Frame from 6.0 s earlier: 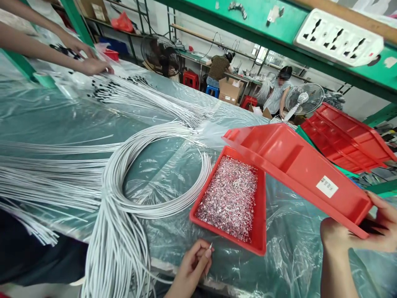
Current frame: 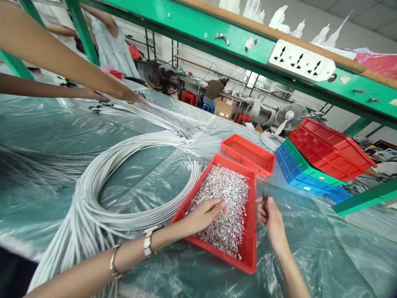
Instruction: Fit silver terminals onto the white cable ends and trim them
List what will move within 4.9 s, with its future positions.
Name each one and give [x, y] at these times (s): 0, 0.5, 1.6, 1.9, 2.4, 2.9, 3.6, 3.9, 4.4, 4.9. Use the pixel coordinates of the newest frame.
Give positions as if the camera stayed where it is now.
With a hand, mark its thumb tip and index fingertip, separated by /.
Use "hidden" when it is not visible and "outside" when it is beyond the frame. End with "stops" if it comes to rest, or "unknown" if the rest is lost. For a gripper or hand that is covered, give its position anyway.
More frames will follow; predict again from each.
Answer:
small black cutters: [265, 204] [235, 215] [231, 217] [231, 217] [230, 219] [228, 221] [228, 225] [228, 226] [237, 217] [238, 217]
single white cable: [222, 204] [224, 208] [226, 213] [225, 213] [225, 213] [223, 212] [223, 215] [222, 214] [224, 219] [225, 222]
left hand: [227, 203]/[225, 215] [224, 205]/[222, 221] [226, 212]/[224, 224] [226, 213]/[222, 223] [224, 215]/[225, 223] [220, 214]/[222, 217] [218, 219]/[222, 218] [218, 215]/[221, 217] [219, 220]/[223, 220] [220, 224]/[223, 223]
right hand: [268, 196]/[256, 203] [236, 214]/[228, 220] [234, 212]/[222, 220] [234, 214]/[224, 218] [230, 216]/[220, 221] [230, 222]/[222, 220] [228, 224]/[220, 225] [226, 225]/[220, 225] [226, 218]/[225, 222] [228, 222]/[227, 226]

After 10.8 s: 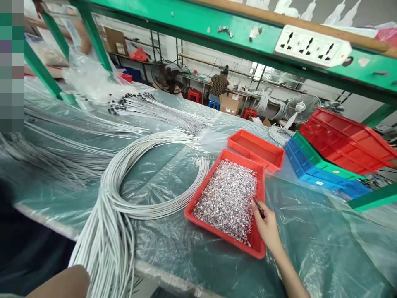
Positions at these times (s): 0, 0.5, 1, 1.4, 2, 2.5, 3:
red tray of silver pieces: [228, 200] [228, 200] [228, 200] [239, 197] [228, 203] [232, 205] [235, 196]
small black cutters: [259, 209] [262, 204] [284, 201] [277, 201] [265, 203] [269, 205] [257, 213]
single white cable: hidden hidden hidden hidden [230, 177] [247, 203] [250, 206]
right hand: [252, 204]/[253, 214] [255, 202]/[257, 211] [275, 196]/[273, 198] [266, 197]/[267, 195] [255, 201]/[257, 203] [260, 202]/[264, 200] [258, 212]/[251, 215]

